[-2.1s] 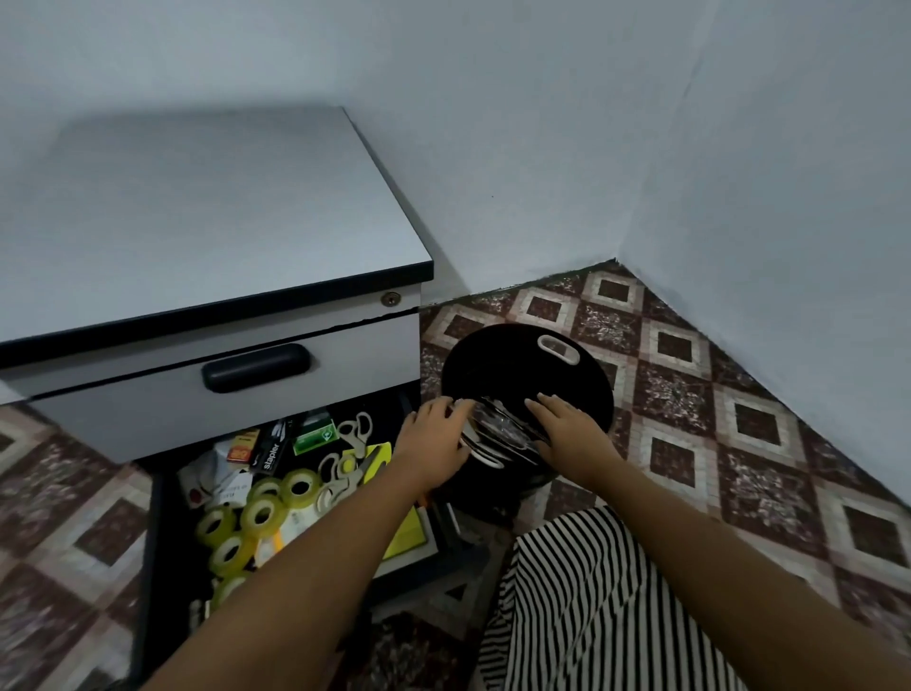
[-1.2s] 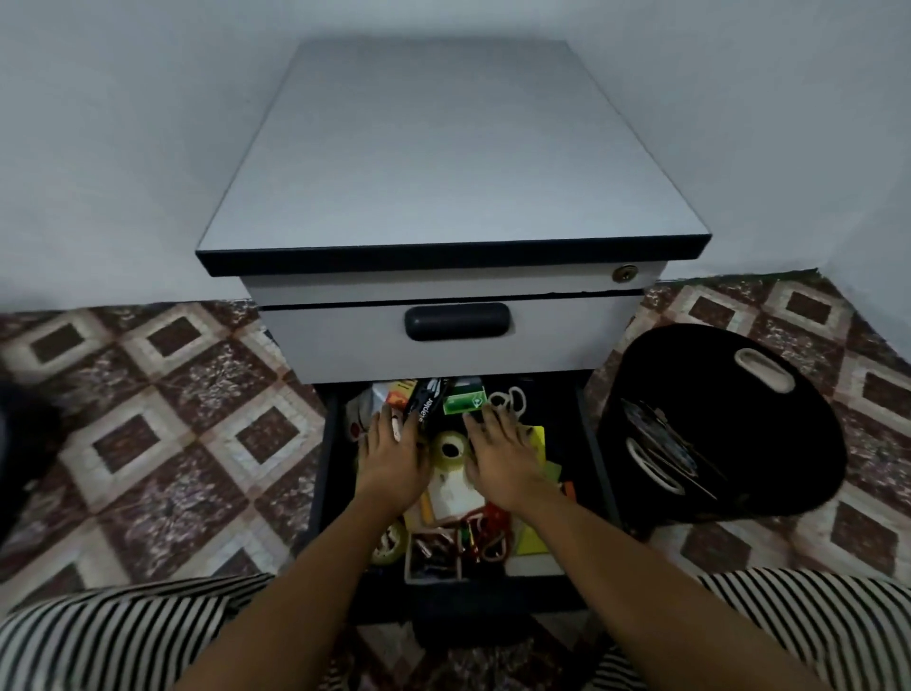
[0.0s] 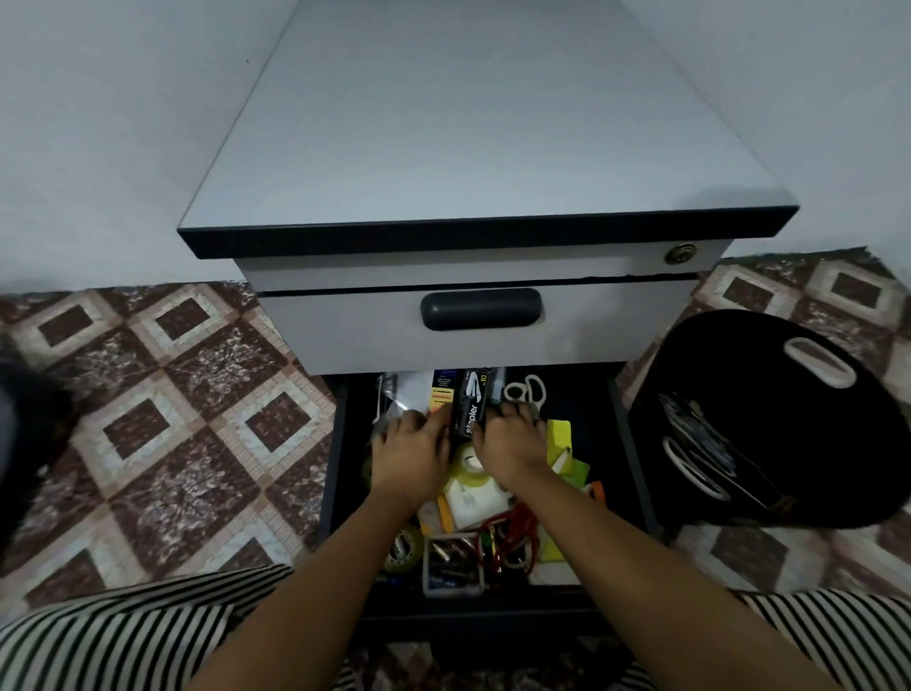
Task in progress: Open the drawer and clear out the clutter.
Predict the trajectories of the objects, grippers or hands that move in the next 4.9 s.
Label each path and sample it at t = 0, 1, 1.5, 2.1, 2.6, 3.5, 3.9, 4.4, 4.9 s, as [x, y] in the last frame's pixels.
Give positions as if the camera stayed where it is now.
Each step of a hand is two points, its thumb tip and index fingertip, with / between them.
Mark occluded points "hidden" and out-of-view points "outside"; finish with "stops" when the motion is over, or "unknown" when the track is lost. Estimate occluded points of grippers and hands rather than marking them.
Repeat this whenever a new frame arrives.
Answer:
black stapler box and yellow box: [460, 398] [451, 389] [441, 392] [445, 392] [478, 407] [582, 469] [675, 446] [776, 431] [705, 407]
clear blister pack with white card: [404, 395] [405, 392] [389, 393] [395, 391] [420, 405] [517, 503] [633, 501] [752, 463] [736, 428]
left hand: [446, 429]/[444, 396] [430, 425]/[427, 403] [421, 418]/[408, 402] [417, 416]/[402, 393] [417, 432]/[428, 386] [510, 492]/[474, 449] [626, 493]/[594, 442] [759, 438]/[699, 403] [733, 370]/[704, 383]
right hand: [474, 419]/[488, 414] [430, 408]/[482, 375] [420, 410]/[446, 394] [428, 395]/[459, 383] [465, 402]/[494, 390] [588, 505]/[594, 484] [717, 492]/[705, 470] [839, 451]/[821, 441] [874, 435]/[845, 440]

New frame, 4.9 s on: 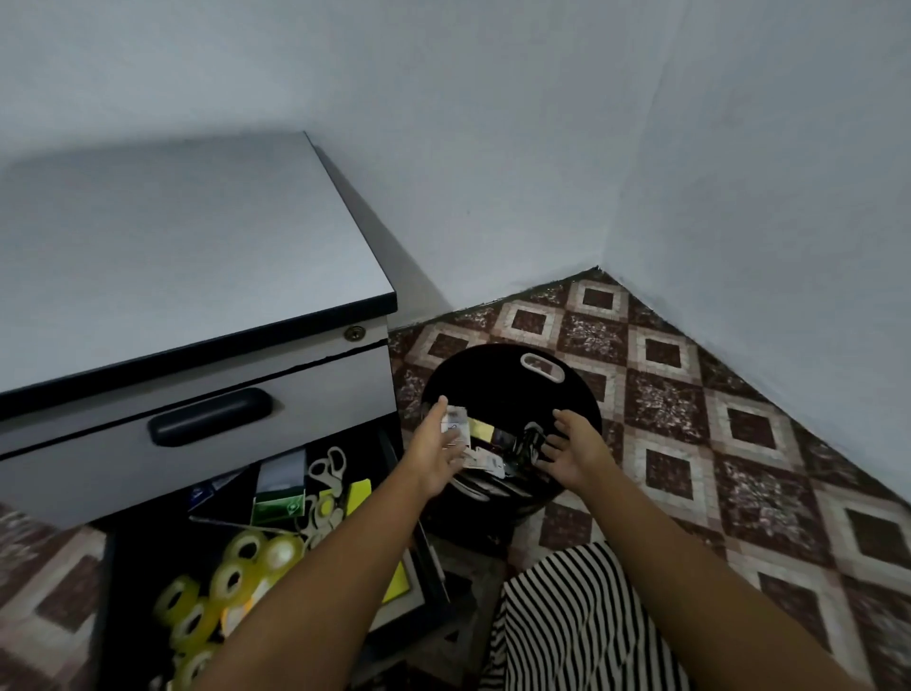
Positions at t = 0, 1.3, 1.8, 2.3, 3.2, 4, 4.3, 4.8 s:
bunch of white and green wrappers: [276, 492] [276, 492] [276, 492] [257, 498] [253, 501] [249, 504] [248, 505] [253, 515]
left hand: [449, 400]/[449, 413] [253, 528]/[242, 478] [227, 518]/[211, 499] [234, 517]/[206, 484] [234, 522]/[204, 495] [229, 525]/[205, 497] [229, 526]/[204, 504] [221, 534]/[213, 533]
right hand: [551, 415]/[552, 422] [271, 537]/[282, 493] [269, 517]/[287, 479] [280, 517]/[295, 494] [286, 513]/[290, 482] [284, 512]/[278, 473] [289, 493]/[283, 468] [300, 496]/[283, 477]

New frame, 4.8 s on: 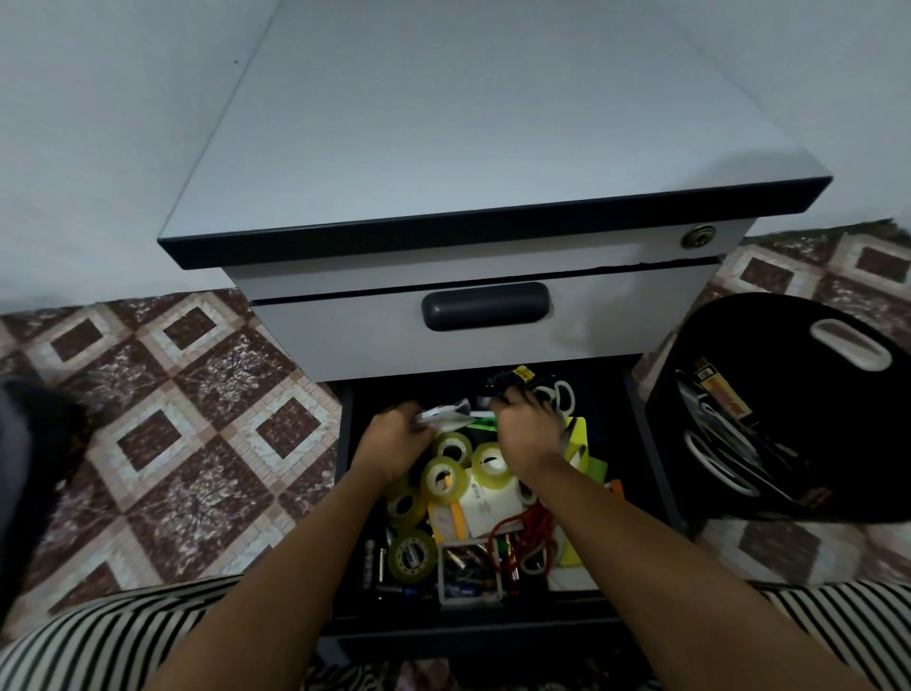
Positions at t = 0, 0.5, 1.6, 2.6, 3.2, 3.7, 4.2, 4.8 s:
bunch of white and green wrappers: [458, 417] [470, 418] [734, 411] [751, 429] stops
small clear plastic box with white rim: [468, 573] [468, 573] [468, 573] [468, 573] [468, 573] [471, 561] [458, 550] [578, 452]
left hand: [432, 427]/[421, 423] [435, 441]/[434, 430] [712, 427]/[709, 402] [697, 400]/[695, 377] [439, 501]/[444, 472] [462, 550]/[451, 525] [458, 537]/[457, 525] [586, 449]/[561, 449]
right hand: [509, 414]/[490, 388] [527, 454]/[517, 424] [872, 438]/[855, 422] [794, 425]/[786, 396] [537, 509]/[524, 478] [485, 559]/[479, 519] [475, 546]/[474, 529] [610, 453]/[600, 452]

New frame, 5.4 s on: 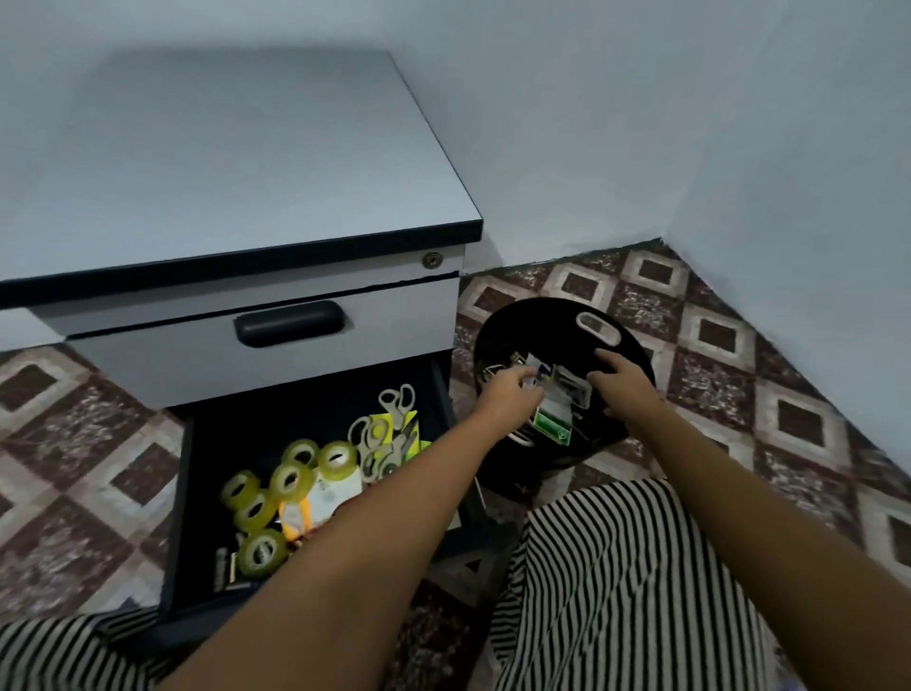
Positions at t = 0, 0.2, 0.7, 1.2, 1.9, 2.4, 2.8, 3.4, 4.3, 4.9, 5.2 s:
small clear plastic box with white rim: [571, 386] [592, 415] stops
yellow tape roll: [239, 489] [239, 489] [239, 489] [239, 489] hidden hidden hidden hidden hidden hidden [250, 514]
left hand: [542, 388]/[537, 377] [498, 401]/[500, 383] [334, 471]/[339, 453] [285, 509]/[280, 469] [307, 425]/[293, 394] [309, 403]/[298, 383] [317, 416]/[304, 387] [319, 434]/[304, 404] [269, 528]/[272, 487] [228, 535]/[240, 528] [226, 541]/[237, 539]
right hand: [593, 373]/[594, 353] [579, 385]/[582, 366] [413, 430]/[404, 429] [377, 468]/[386, 455] [348, 419]/[356, 383] [359, 390]/[375, 367] [349, 404]/[363, 373] [352, 422]/[366, 389] [354, 516]/[350, 490] [363, 487]/[348, 472] [353, 486]/[344, 473]

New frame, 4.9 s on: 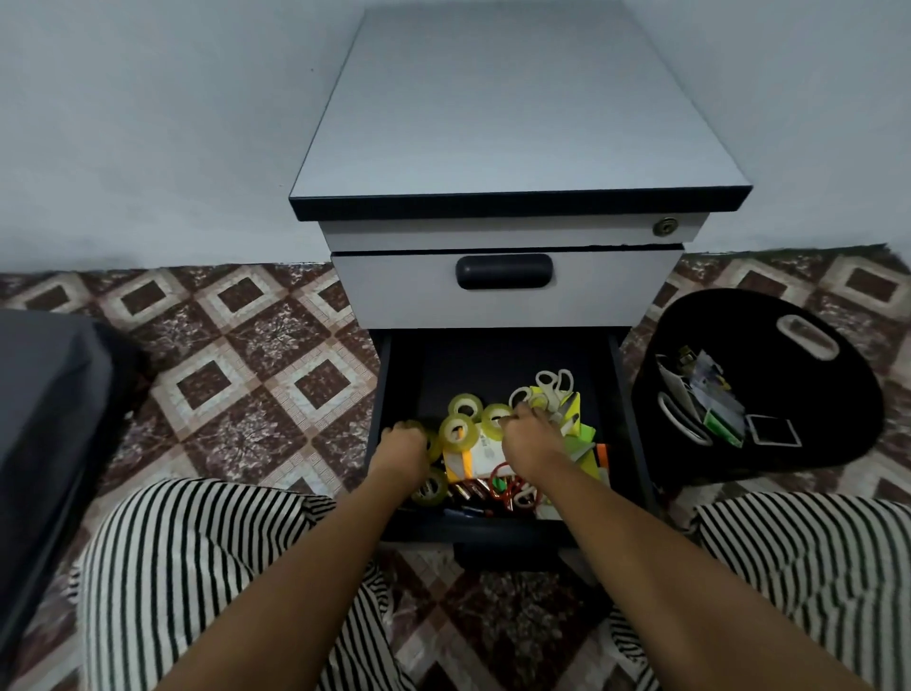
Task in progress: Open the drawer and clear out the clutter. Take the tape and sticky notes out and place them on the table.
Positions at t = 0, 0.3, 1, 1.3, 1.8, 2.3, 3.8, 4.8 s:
yellow tape roll: [495, 420] [495, 425] [487, 407] [470, 313] [427, 147] [410, 162] stops
yellow tape roll: hidden [414, 438] [430, 417] [409, 323] [363, 161] [361, 163] [351, 162] [351, 162]
left hand: [404, 450]/[410, 447] [402, 455]/[409, 456] [439, 434]/[428, 414] [421, 343]/[405, 293] [376, 179]/[352, 118] [363, 173]/[337, 108] [433, 440]/[431, 435] [424, 459]/[423, 449]
right hand: [521, 440]/[506, 424] [511, 437]/[502, 424] [485, 425]/[490, 414] [462, 332]/[468, 314] [414, 163]/[425, 145] [395, 171]/[407, 145] [470, 444]/[468, 422] [464, 455]/[463, 437]

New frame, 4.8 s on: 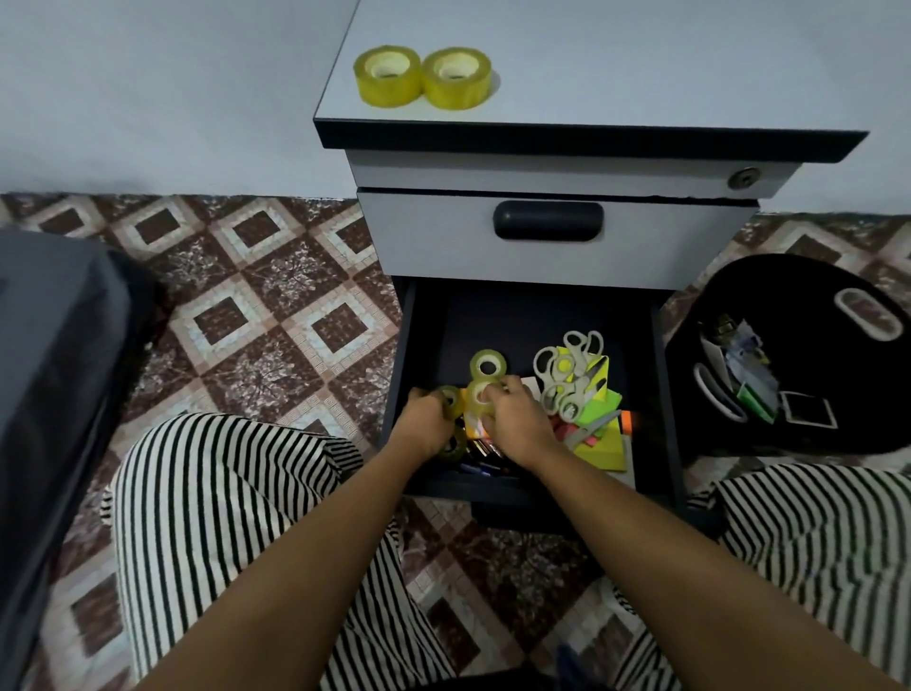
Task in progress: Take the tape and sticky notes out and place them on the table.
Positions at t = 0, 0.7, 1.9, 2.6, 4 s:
yellow tape roll: [483, 395] [509, 313] [455, 46] [468, 8] [460, 33]
yellow tape roll: [447, 402] [454, 318] [390, 42] [391, 9] [398, 35]
left hand: [445, 413]/[443, 403] [466, 337]/[453, 296] [409, 59]/outside [403, 24]/outside [462, 201]/[471, 177]
right hand: [485, 413]/[485, 394] [504, 341]/[507, 319] [440, 62]/[463, 15] [453, 16]/outside [505, 189]/[505, 165]

